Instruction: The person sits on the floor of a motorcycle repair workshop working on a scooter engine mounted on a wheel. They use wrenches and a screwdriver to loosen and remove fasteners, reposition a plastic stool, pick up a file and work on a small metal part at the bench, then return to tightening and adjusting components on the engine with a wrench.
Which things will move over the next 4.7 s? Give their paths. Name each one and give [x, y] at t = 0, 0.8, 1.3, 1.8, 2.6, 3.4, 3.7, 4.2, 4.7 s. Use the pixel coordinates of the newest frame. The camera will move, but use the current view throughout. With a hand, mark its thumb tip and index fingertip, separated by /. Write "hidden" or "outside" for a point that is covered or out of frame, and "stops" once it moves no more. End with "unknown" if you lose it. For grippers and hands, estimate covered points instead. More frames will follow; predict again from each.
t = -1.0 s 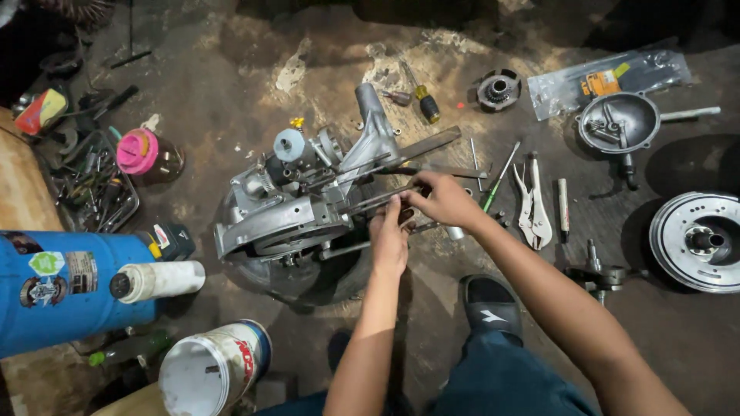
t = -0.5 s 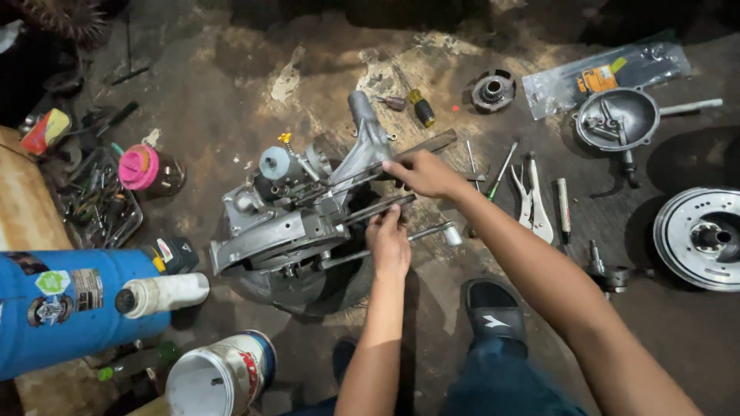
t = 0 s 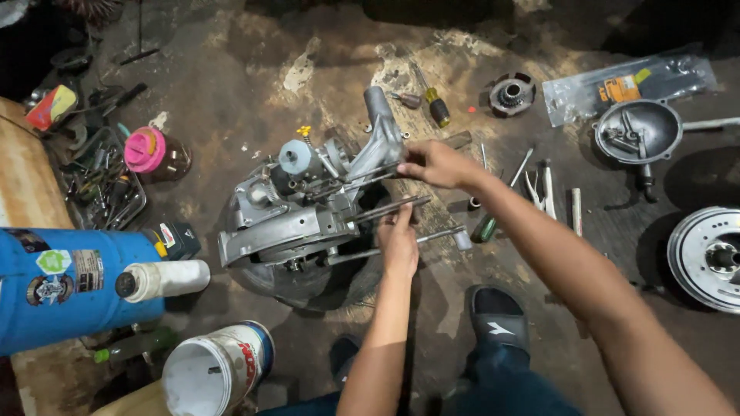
right hand: [401, 170]/[405, 171] [403, 182]/[413, 178] [404, 178]/[408, 178] [401, 187]/[408, 171] [401, 177]/[403, 171] [403, 178]/[404, 170] [402, 171]/[404, 170] [401, 170]/[403, 169] [403, 176]/[404, 165]

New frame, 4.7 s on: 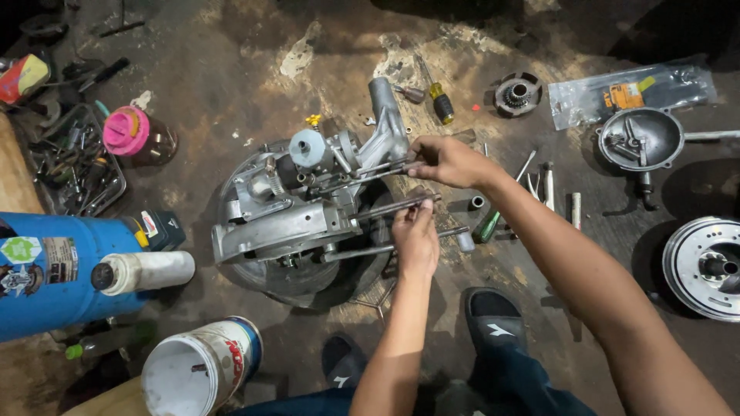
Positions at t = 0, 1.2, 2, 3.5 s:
left hand: [429, 198]/[419, 197] [428, 200]/[421, 201] [399, 207]/[397, 207] [396, 209]/[395, 214]
right hand: [410, 176]/[411, 165] [414, 163]/[416, 173] [430, 203]/[431, 200] [426, 211]/[426, 201]

